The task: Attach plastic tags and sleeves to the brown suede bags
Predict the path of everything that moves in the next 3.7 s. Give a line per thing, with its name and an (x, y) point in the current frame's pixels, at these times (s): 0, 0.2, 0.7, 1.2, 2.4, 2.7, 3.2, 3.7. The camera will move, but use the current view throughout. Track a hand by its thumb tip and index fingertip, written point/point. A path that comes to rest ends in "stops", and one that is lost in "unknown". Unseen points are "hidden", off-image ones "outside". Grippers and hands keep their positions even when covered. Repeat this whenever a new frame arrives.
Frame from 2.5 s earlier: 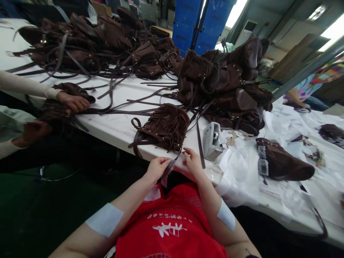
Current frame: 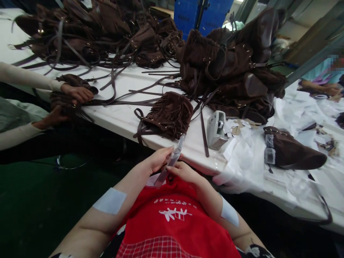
brown suede fringed bag: (169, 115) (170, 114) (171, 114) (171, 114) (169, 120) stops
clear plastic strap sleeve: (173, 158) (176, 157) (182, 150) (183, 150) (177, 159) (178, 161) (180, 155) (180, 155)
left hand: (175, 146)/(179, 152) (170, 158)/(175, 168) (174, 163)/(175, 172) (165, 158)/(170, 176) (176, 155)/(176, 165) (178, 162)/(178, 166) (179, 159)/(179, 165) (179, 162)/(180, 168)
right hand: (166, 169)/(166, 175) (173, 159)/(169, 166) (178, 156)/(172, 159) (178, 155)/(173, 158) (176, 165)/(172, 164) (179, 167)/(174, 168) (181, 164)/(180, 165) (182, 161)/(182, 165)

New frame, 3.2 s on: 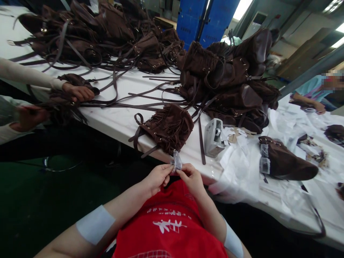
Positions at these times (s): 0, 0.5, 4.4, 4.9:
brown suede fringed bag: (170, 128) (170, 128) hidden (173, 136)
right hand: (178, 171)/(177, 173) (179, 169)/(179, 173) (223, 137)/(225, 136) unknown

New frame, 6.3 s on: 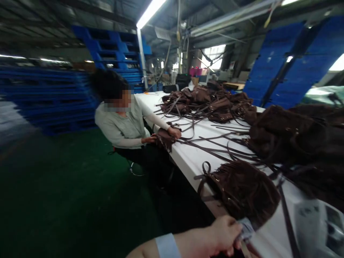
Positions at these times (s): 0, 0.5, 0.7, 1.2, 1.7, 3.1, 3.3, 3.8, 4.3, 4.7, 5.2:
brown suede fringed bag: (243, 191) (245, 193) (240, 187) (243, 188) (242, 187) (238, 184) (238, 185) (239, 185) (241, 184) (246, 185) (247, 185)
clear plastic strap sleeve: (246, 229) (244, 231) (241, 227) (241, 225) (240, 222) hidden hidden (233, 215) (245, 216) (249, 219) (249, 219)
small paper tag: hidden hidden (229, 211) (227, 210) (227, 209) hidden hidden (231, 218) (237, 218) (241, 220) (242, 222)
left hand: (245, 225)/(244, 234) (238, 231)/(226, 209) (237, 232)/(225, 205) (237, 225)/(233, 226) (235, 219)/(230, 229) (241, 231)/(237, 236) (239, 233)/(238, 240) (238, 220)/(233, 228) (242, 218)/(235, 225) (249, 224)/(238, 228) (250, 225)/(240, 229)

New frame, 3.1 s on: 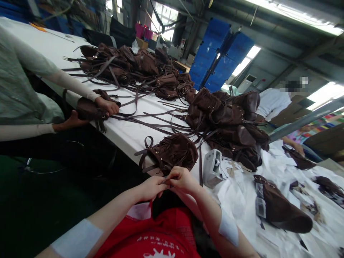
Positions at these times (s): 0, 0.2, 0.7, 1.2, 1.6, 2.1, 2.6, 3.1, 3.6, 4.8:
clear plastic strap sleeve: hidden hidden (167, 178) (175, 175) (178, 176) (178, 176) (177, 177) stops
small paper tag: hidden hidden (166, 180) (170, 178) (172, 179) (173, 180) (173, 180) (173, 181) (172, 179) (173, 184)
piece of clear tape: hidden hidden hidden hidden hidden (219, 179) (211, 187) (176, 182) hidden hidden
left hand: (171, 187)/(169, 191) (170, 188)/(169, 194) (170, 180)/(166, 187) (173, 177)/(168, 184) (177, 179)/(170, 186) (177, 180)/(171, 186) (176, 180)/(171, 187) (175, 181)/(173, 187) (175, 181)/(172, 188) (174, 181)/(175, 181)
right hand: (168, 182)/(165, 183) (171, 183)/(166, 184) (172, 189)/(165, 178) (196, 184)/(197, 172) (224, 175)/(219, 177) (221, 180)/(219, 183) (214, 183)/(213, 187) (177, 183)/(177, 189) (173, 182)/(174, 190) (169, 182)/(169, 188)

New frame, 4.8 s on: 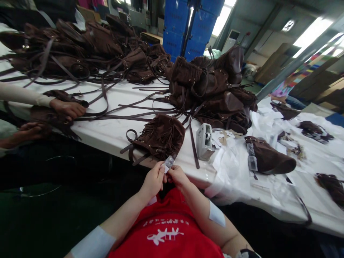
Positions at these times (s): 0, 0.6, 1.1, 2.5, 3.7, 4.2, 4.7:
brown suede fringed bag: (162, 136) (163, 139) (165, 135) (175, 129) (178, 127) stops
clear plastic strap sleeve: (169, 163) (172, 167) (181, 161) (192, 152) stops
left hand: (165, 166)/(168, 165) (164, 171)/(167, 168) (162, 169)/(165, 170) (143, 180)/(147, 182) unknown
right hand: (161, 168)/(164, 173) (173, 174)/(176, 176) (184, 154)/(185, 152) (156, 146)/(154, 137) (231, 144)/(228, 146) (237, 145)/(237, 145) (223, 139)/(223, 137)

